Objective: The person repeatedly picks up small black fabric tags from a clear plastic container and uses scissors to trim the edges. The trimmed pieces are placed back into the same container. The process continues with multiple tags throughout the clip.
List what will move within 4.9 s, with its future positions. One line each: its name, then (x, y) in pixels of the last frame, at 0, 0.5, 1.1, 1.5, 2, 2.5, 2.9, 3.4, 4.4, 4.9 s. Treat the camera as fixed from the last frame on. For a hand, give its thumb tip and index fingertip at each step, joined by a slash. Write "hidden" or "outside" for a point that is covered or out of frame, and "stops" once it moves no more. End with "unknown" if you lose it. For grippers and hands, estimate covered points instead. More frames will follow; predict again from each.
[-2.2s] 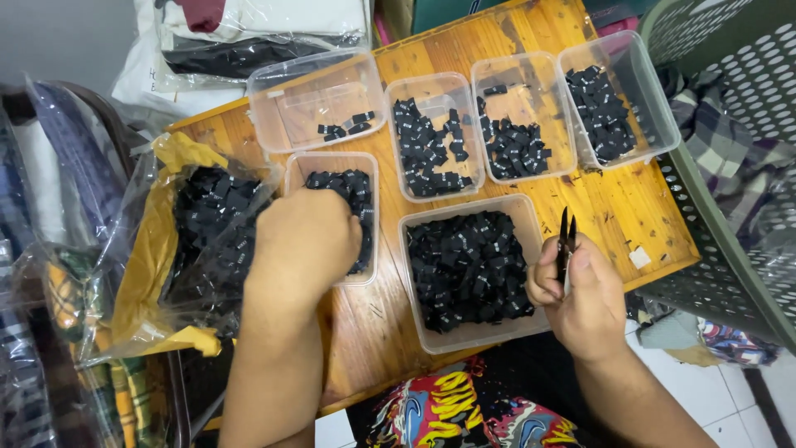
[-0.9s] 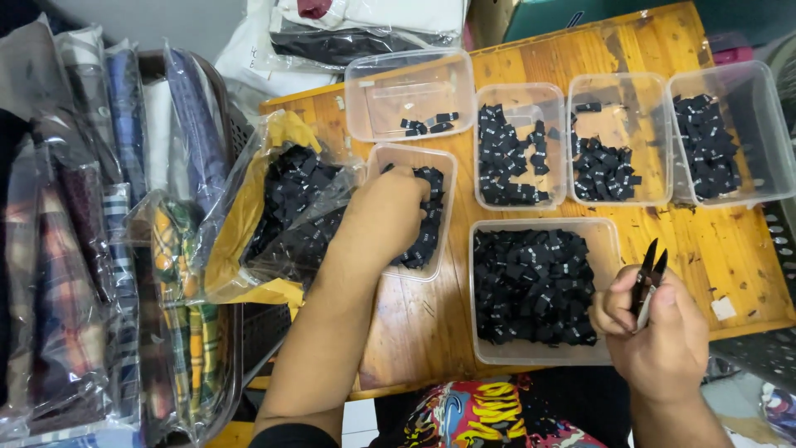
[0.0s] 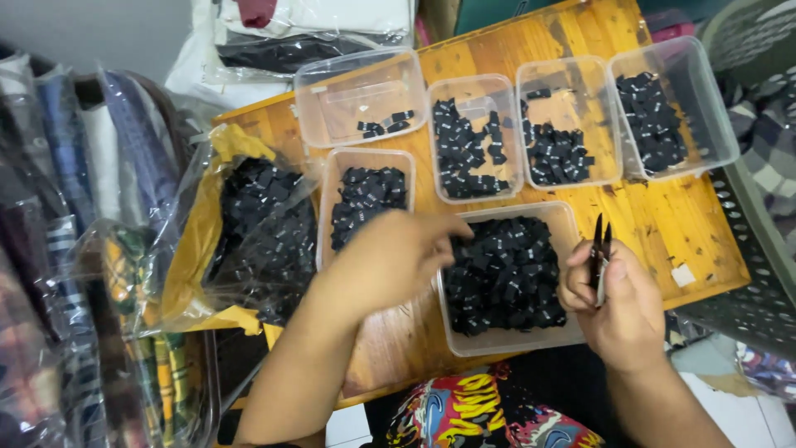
black thread snips: (599, 258) (618, 252) (612, 251) (608, 252) (594, 256) (608, 250) (606, 248) (608, 260) (569, 290) (559, 285)
left hand: (445, 258)/(470, 237) (498, 250)/(516, 240) (508, 239)/(500, 225) (511, 245)/(508, 243) (538, 284)/(536, 273) (525, 291)/(530, 272) (559, 277)/(566, 261) (555, 261)/(569, 240) (542, 267)/(548, 276) (542, 266)/(547, 278)
right hand: (613, 263)/(571, 266) (592, 261)/(577, 254) (581, 258)/(574, 252) (580, 259)/(567, 255) (563, 268)/(551, 250) (568, 263)/(559, 258) (565, 263)/(558, 258) (601, 277)/(563, 267) (588, 294)/(547, 310) (579, 295)/(548, 316)

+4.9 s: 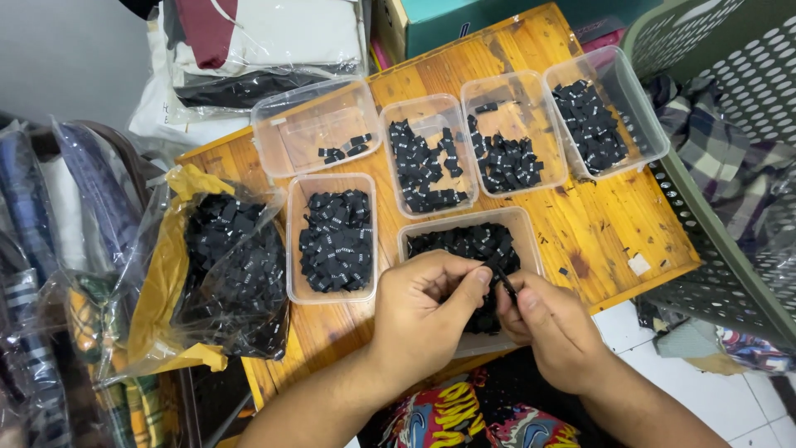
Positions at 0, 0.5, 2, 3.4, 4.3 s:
black thread snips: (507, 286) (505, 285) (501, 285) (502, 286) (547, 270)
small black fabric tag: (493, 271) (492, 271) (490, 273) (490, 275) (504, 284)
left hand: (485, 271)/(490, 282) (483, 273)/(491, 283) (483, 275)/(489, 286) (483, 278)/(486, 290) (498, 288)/(500, 290)
right hand: (524, 294)/(502, 318) (520, 292)/(502, 317) (515, 293)/(503, 320) (517, 292)/(506, 324) (522, 291)/(513, 274)

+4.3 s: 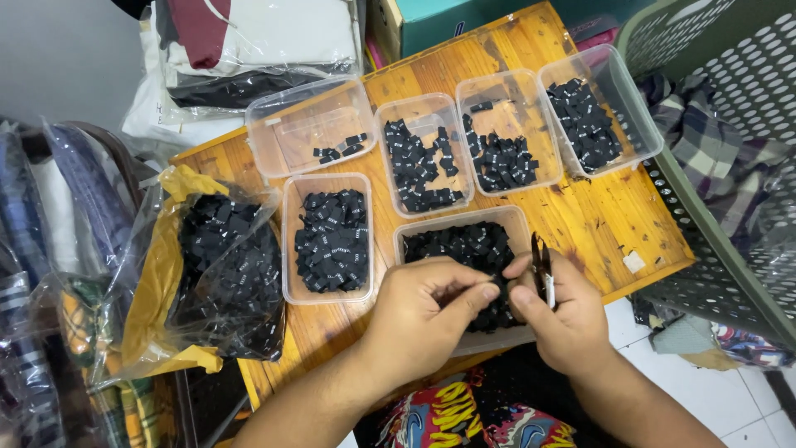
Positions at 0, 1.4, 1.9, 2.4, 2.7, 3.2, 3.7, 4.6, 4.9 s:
black thread snips: (542, 269) (567, 245) (628, 165) (553, 235) (491, 242) (485, 276) (494, 273) (548, 170) (538, 236)
small black fabric tag: hidden hidden hidden hidden hidden hidden (486, 255) (517, 170) hidden
left hand: (494, 288)/(496, 290) (499, 303)/(500, 254) (466, 244)/(476, 240) (436, 226)/(462, 231) (420, 226)/(453, 225) (369, 251)/(402, 240) (413, 254)/(432, 253) (423, 262)/(449, 259) (425, 261)/(453, 260)
right hand: (517, 290)/(508, 273) (537, 247)/(533, 254) (614, 165)/(613, 158) (545, 241)/(532, 219) (506, 245)/(509, 229) (506, 269)/(505, 261) (501, 255)/(503, 258) (524, 174)/(541, 182) (510, 228)/(520, 226)

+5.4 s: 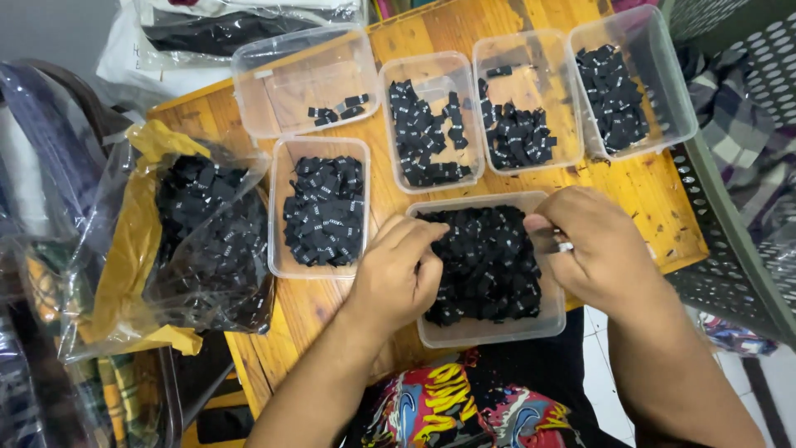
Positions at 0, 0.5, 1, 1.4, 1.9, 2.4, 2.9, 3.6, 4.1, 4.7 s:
black thread snips: (552, 241) (494, 241) (507, 222) (471, 116) (522, 206) (501, 263) (538, 228) (592, 148) (577, 212) (546, 239)
small black fabric tag: hidden (467, 247) (472, 237) (449, 137) hidden hidden hidden hidden hidden hidden
small black fabric tag: hidden hidden hidden hidden hidden hidden (496, 227) (520, 157) hidden hidden
left hand: (422, 245)/(445, 228) (413, 239)/(445, 228) (404, 237)/(436, 226) (403, 241)/(436, 233) (407, 241)/(429, 231) (407, 238)/(434, 230) (408, 237)/(436, 231) (414, 239)/(440, 233) (445, 242)/(447, 239) (447, 250)/(445, 251)
right hand: (534, 220)/(541, 234) (474, 253)/(476, 236) (480, 241)/(491, 235) (455, 137)/(477, 134) (483, 219)/(506, 210) (523, 266)/(509, 254) (501, 235)/(518, 240) (531, 161)/(585, 178) (500, 224)/(557, 239) (471, 249)/(532, 266)

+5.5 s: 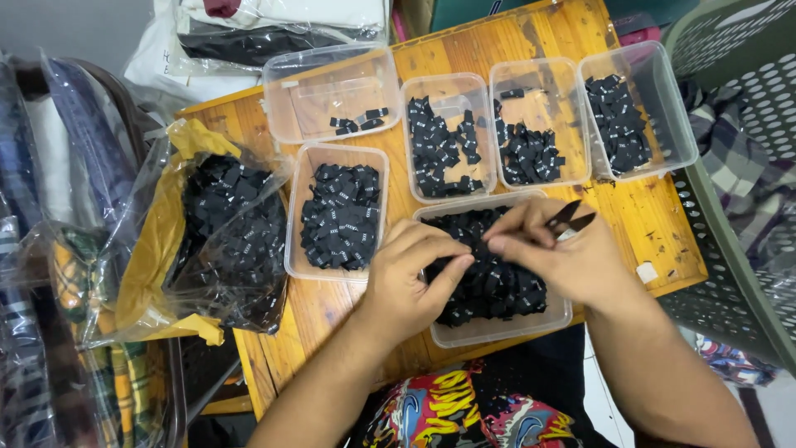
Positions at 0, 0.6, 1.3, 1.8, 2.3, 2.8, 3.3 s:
black thread snips: (566, 223) (606, 127) (536, 271) (537, 261) (591, 197) (558, 124) (525, 268)
small black fabric tag: (485, 243) (552, 140) hidden hidden hidden hidden hidden
small black fabric tag: hidden hidden hidden hidden (540, 210) (534, 129) hidden
right hand: (488, 244)/(542, 255) (582, 150)/(597, 156) (561, 266)/(556, 272) (570, 261)/(564, 263) (550, 205)/(598, 219) (542, 134)/(562, 137) (564, 261)/(562, 266)

